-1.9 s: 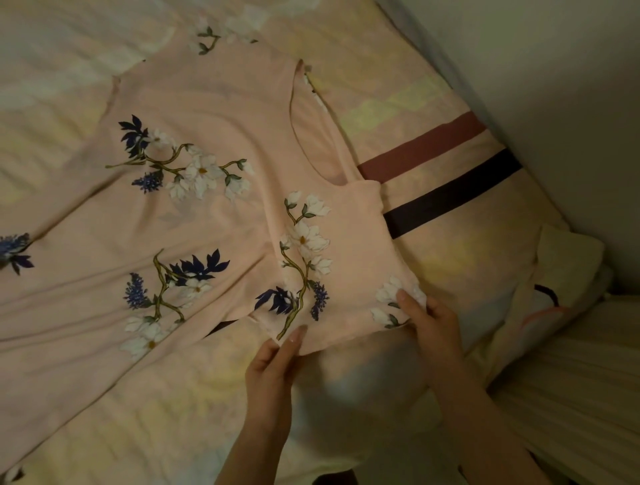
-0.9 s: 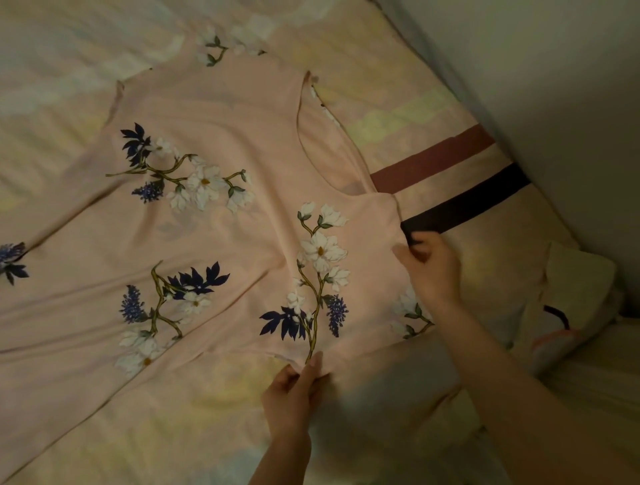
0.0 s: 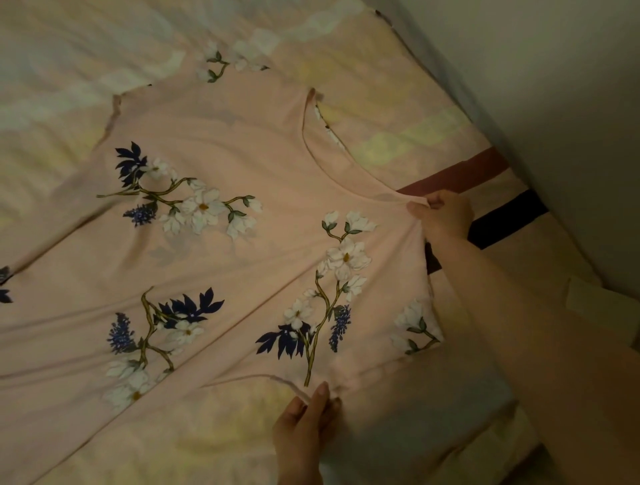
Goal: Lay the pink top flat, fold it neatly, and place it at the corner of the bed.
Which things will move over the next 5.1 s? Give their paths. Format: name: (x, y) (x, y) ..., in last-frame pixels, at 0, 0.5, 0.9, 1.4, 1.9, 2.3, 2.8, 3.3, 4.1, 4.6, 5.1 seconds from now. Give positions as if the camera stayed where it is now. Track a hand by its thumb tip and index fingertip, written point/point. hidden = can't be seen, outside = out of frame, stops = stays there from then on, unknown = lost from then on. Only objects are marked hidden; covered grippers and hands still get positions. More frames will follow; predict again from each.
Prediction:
pink floral top: (160, 276) (156, 276) (155, 276) (157, 276) (157, 276) (157, 276) (157, 276) (89, 336) (38, 326) (59, 324) (56, 269)
left hand: (328, 388)/(329, 398) (322, 394)/(320, 409) (310, 397)/(310, 404) (165, 439)/(163, 435) outside outside outside outside outside outside outside
right hand: (410, 202)/(419, 204) (409, 267)/(417, 277) (407, 268)/(432, 254) (225, 415)/(224, 391) (100, 418)/(94, 402) outside outside outside outside outside outside

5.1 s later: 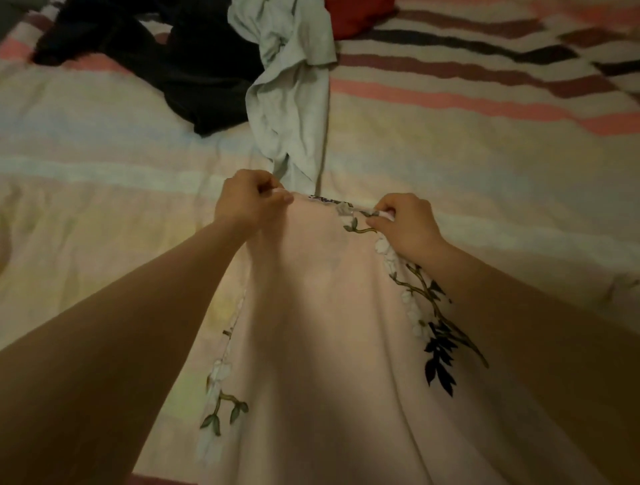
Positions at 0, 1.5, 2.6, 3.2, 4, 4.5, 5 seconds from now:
pink floral top: (420, 400) (512, 449) (557, 465) (557, 465) outside outside outside
left hand: (291, 192)/(283, 195) (262, 242)/(249, 231) (280, 256)/(255, 220) outside outside outside outside
right hand: (365, 218)/(369, 217) (466, 314)/(468, 315) (451, 287)/(454, 260) outside outside outside outside

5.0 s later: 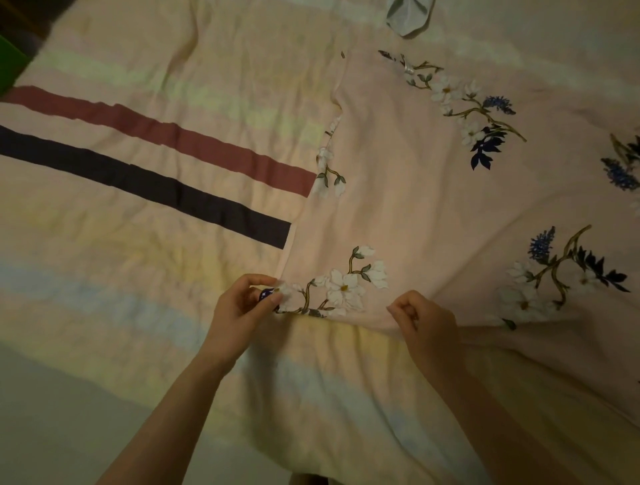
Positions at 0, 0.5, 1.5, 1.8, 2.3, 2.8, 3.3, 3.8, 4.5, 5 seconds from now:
pink floral top: (555, 215) (561, 223) (564, 247) (569, 247) (562, 253) (563, 270) (557, 267) (567, 266) stops
left hand: (281, 297)/(280, 286) (278, 293)/(271, 280) (271, 320)/(262, 299) (304, 328)/(302, 308) (456, 402)/(460, 384) (477, 392)/(469, 391) (581, 444)/(599, 423) (631, 451)/(624, 440) outside outside
right hand: (390, 304)/(397, 314) (430, 363)/(437, 354) (410, 364)/(411, 374) (435, 373)/(435, 366) (536, 411)/(539, 395) (559, 419)/(548, 417) outside outside outside outside

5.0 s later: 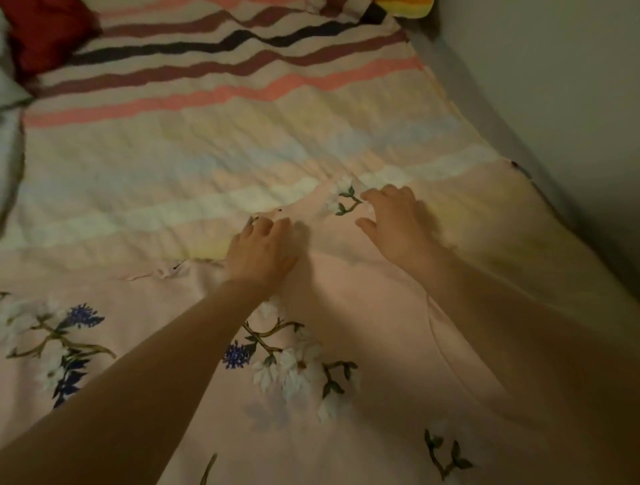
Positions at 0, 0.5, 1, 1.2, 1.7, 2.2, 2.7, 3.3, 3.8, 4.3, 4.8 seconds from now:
pink floral top: (230, 440) (225, 421) (218, 435) (217, 442) (219, 453) outside outside outside outside outside outside
left hand: (296, 246)/(286, 213) (284, 233)/(266, 207) (287, 213)/(262, 237) (290, 242)/(286, 251) (284, 218)/(281, 212) (325, 365)/(329, 356) outside outside outside outside outside
right hand: (357, 213)/(362, 190) (341, 199)/(358, 179) (365, 191)/(365, 180) (392, 204)/(389, 204) (408, 204)/(417, 204) (475, 318)/(485, 314) outside outside outside outside outside

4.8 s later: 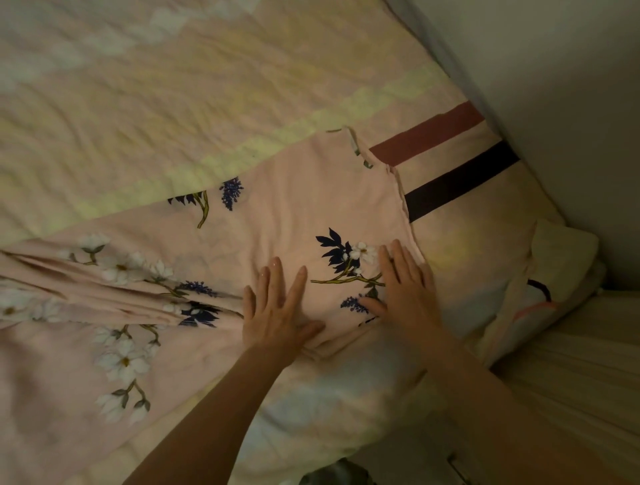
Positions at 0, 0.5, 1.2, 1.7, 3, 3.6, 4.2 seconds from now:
pink floral top: (155, 305) (155, 305) (143, 311) (134, 315) (81, 328) (47, 346) (70, 352)
left hand: (325, 316)/(298, 261) (187, 306)/(181, 272) (18, 311)/(35, 300) outside/(12, 276) outside outside outside
right hand: (358, 293)/(386, 243) (263, 306)/(267, 268) (111, 318)/(105, 313) (100, 311)/(96, 305) (48, 313)/(46, 326) (32, 362)/(73, 361) (114, 424)/(94, 433)

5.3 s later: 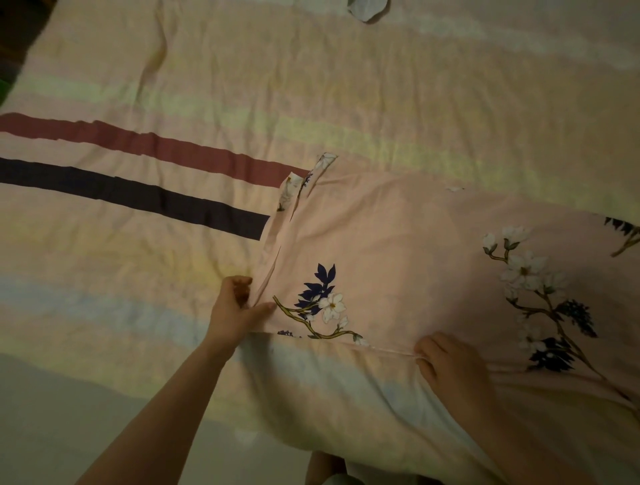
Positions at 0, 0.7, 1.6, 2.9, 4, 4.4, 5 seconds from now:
pink floral top: (530, 295) (511, 293) (427, 292) (425, 288) (421, 292) (421, 300) (431, 301)
left hand: (276, 304)/(252, 283) (261, 324)/(252, 308) (262, 319)/(252, 315) (259, 321)/(252, 318) (255, 305)/(250, 308) (255, 303)/(251, 303) (257, 290)/(236, 279)
right hand: (422, 359)/(423, 360) (365, 265)/(368, 270) (306, 162)/(298, 159) (306, 199)/(292, 179) (294, 161)/(298, 137) (297, 161)/(296, 158) (333, 177)/(335, 155)

